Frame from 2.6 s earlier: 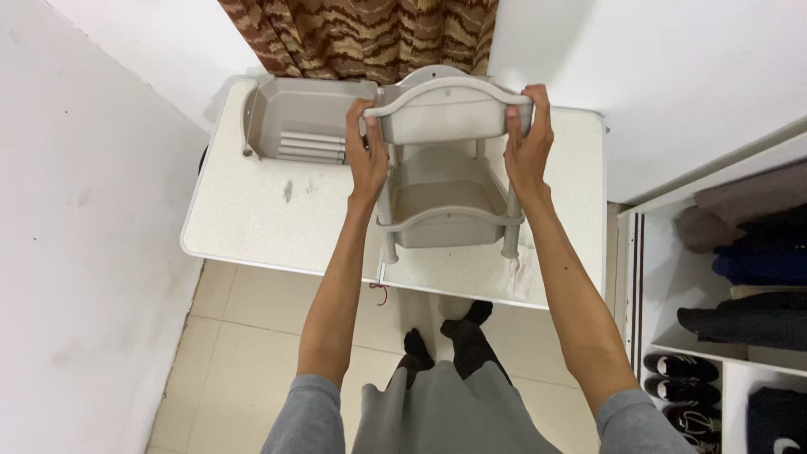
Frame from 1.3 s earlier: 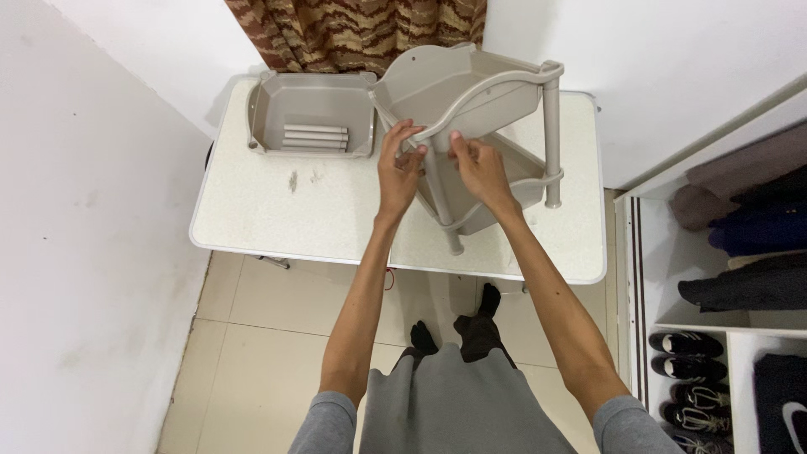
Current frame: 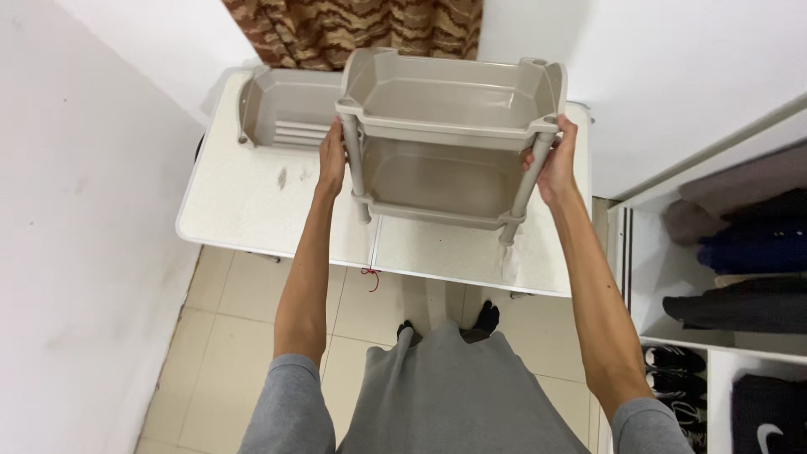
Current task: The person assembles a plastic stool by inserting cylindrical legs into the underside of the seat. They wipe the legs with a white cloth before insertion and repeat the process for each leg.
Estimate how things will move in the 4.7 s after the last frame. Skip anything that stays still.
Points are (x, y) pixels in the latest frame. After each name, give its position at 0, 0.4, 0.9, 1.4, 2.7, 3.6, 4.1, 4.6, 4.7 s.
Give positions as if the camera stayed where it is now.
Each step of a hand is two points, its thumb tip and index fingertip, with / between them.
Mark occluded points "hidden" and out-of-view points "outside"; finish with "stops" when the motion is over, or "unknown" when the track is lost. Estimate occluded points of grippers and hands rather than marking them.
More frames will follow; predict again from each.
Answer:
beige two-tier plastic rack: (448, 141) (430, 146) (448, 144) (459, 137) (473, 130) (477, 140) (503, 129) (475, 148) (472, 150)
left hand: (331, 121)/(351, 131) (314, 107)/(342, 138) (352, 116)/(371, 134) (349, 134)/(369, 151) (382, 169)/(387, 170) (397, 172)/(400, 196) (433, 126)/(433, 143) (402, 83)/(411, 105) (405, 81)/(420, 119)
right hand: (566, 116)/(532, 143) (542, 87)/(517, 115) (560, 108)/(528, 131) (563, 110)/(558, 130) (558, 168)/(560, 166) (425, 184)/(419, 202) (493, 146)/(465, 166) (575, 140)/(530, 165) (575, 138)/(528, 162)

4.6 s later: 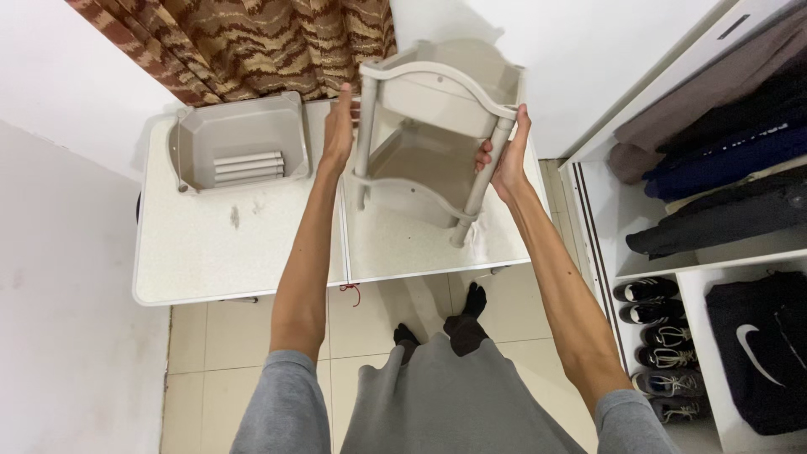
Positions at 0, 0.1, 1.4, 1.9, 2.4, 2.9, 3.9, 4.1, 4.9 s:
beige two-tier plastic rack: (435, 136) (432, 139) (415, 114) (411, 127) (408, 134) (409, 128) (432, 116) (435, 114) (431, 129)
left hand: (348, 90)/(361, 109) (351, 86)/(374, 121) (330, 111)/(357, 135) (335, 162)/(359, 173) (339, 197)/(352, 203) (403, 188)/(373, 196) (355, 167)/(346, 154) (354, 164)/(346, 149) (239, 192)/(240, 182)
right hand: (528, 107)/(491, 140) (527, 104)/(489, 137) (497, 103)/(473, 129) (485, 159)/(464, 170) (464, 199)/(452, 205) (461, 128)/(464, 127) (442, 156)/(444, 160) (435, 165)/(443, 163) (287, 156)/(287, 156)

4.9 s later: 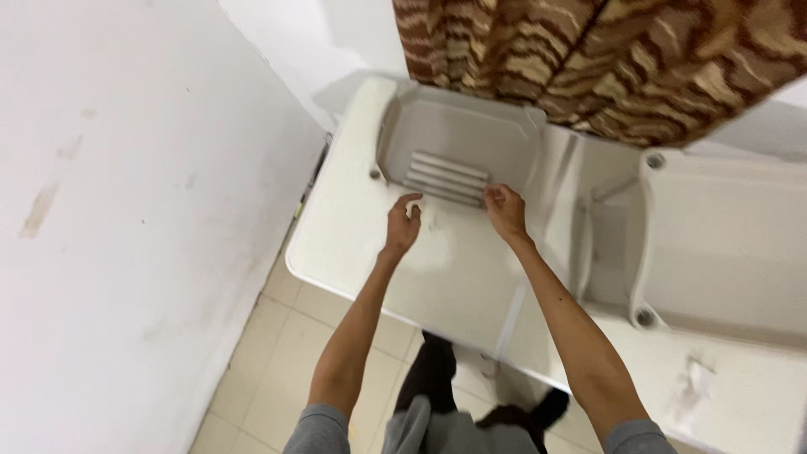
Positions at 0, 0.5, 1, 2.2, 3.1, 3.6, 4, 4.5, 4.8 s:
beige cylindrical plastic leg: (450, 165) (447, 164) (478, 164) (676, 404) outside outside outside outside outside
white cloth: (691, 388) (691, 388) (691, 388) (679, 396) outside outside outside outside outside
left hand: (414, 208)/(418, 196) (416, 192)/(420, 178) (453, 207)/(455, 192) (653, 442)/(646, 411) outside outside outside outside outside
right hand: (486, 189)/(484, 187) (478, 182)/(482, 163) (483, 211)/(484, 201) (675, 408)/(684, 386) outside outside outside outside outside

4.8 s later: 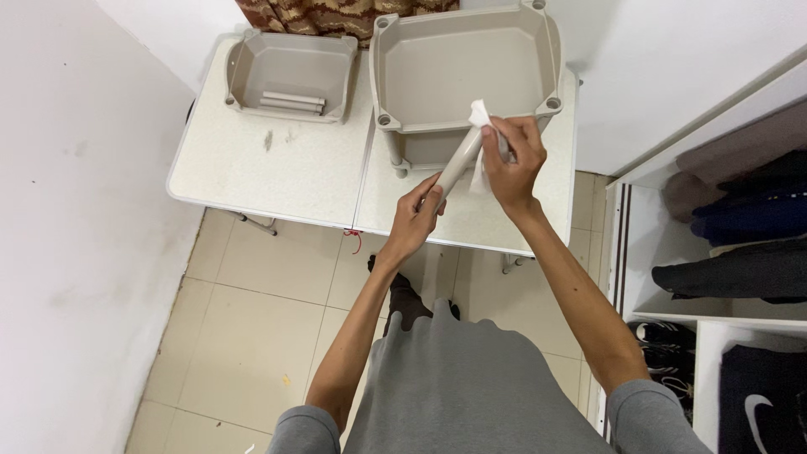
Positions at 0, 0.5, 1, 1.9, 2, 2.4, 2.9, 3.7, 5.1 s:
beige cylindrical plastic leg: (462, 158) (476, 154) (441, 159) (467, 153) (464, 155) (443, 151) (443, 152) (444, 156) (462, 147)
white cloth: (483, 126) (503, 122) (433, 146) (449, 162) (472, 127) (441, 134) (457, 120) (466, 109) (451, 153)
left hand: (439, 188)/(447, 171) (453, 178)/(464, 166) (415, 174)/(436, 190) (456, 189)/(449, 177) (454, 189)/(450, 173) (432, 184)/(431, 171) (417, 172)/(440, 171) (418, 172)/(446, 178) (437, 166)/(455, 185)
right hand: (480, 141)/(483, 130) (498, 138)/(501, 131) (450, 147)/(450, 138) (466, 159)/(466, 147) (474, 144)/(476, 133) (449, 148)/(451, 139) (456, 140)/(459, 129) (464, 129)/(465, 123) (467, 155)/(470, 146)

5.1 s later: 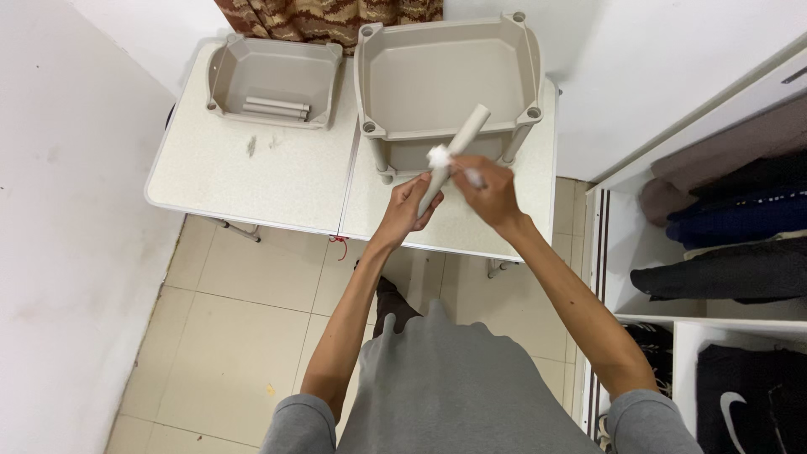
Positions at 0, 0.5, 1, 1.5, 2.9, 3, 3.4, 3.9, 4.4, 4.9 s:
beige cylindrical plastic leg: (453, 153) (452, 148) (443, 159) (446, 163) (449, 157) (450, 162) (456, 160) (454, 160) (440, 181) (435, 206)
white cloth: (443, 159) (438, 154) (459, 123) (473, 119) (448, 168) (457, 152) (460, 146) (483, 128) (455, 146) (418, 221)
left hand: (428, 172)/(446, 190) (444, 189)/(441, 163) (437, 195)/(430, 167) (434, 200)/(429, 168) (430, 196)/(434, 176) (436, 198)/(437, 177) (445, 199)/(442, 176) (445, 194)/(441, 174) (424, 212)/(429, 195) (431, 241)/(426, 229)
right hand: (458, 161)/(461, 152) (456, 159)/(457, 148) (460, 142)/(461, 128) (470, 141)/(471, 126) (458, 167)/(464, 151) (462, 165)/(467, 154) (467, 162)/(469, 150) (482, 145)/(484, 134) (461, 164)/(459, 151) (440, 218)/(434, 206)

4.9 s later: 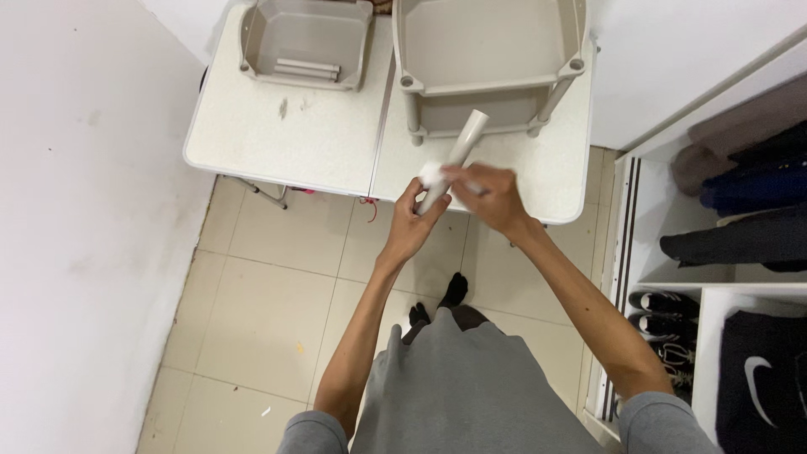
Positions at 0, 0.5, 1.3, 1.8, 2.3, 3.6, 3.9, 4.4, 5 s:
beige cylindrical plastic leg: (454, 160) (471, 164) (574, 110) (579, 93) (536, 86) (557, 105) (556, 95) (545, 97) (553, 84)
white cloth: (436, 175) (470, 145) (586, 79) (607, 34) (601, 11) (549, 95) (548, 99) (545, 58) (541, 77)
left hand: (449, 196)/(444, 185) (453, 189)/(466, 198) (551, 136)/(577, 137) (578, 126)/(568, 106) (535, 124)/(523, 90) (567, 120)/(549, 92) (567, 132)/(544, 105) (550, 120)/(533, 96) (551, 101)/(547, 93)
right hand: (459, 173)/(453, 159) (481, 159)/(477, 145) (597, 94)/(596, 81) (612, 58)/(608, 42) (608, 22)/(605, 9) (560, 104)/(559, 90) (563, 96)/(562, 81) (560, 73)/(557, 60) (563, 81)/(555, 71)

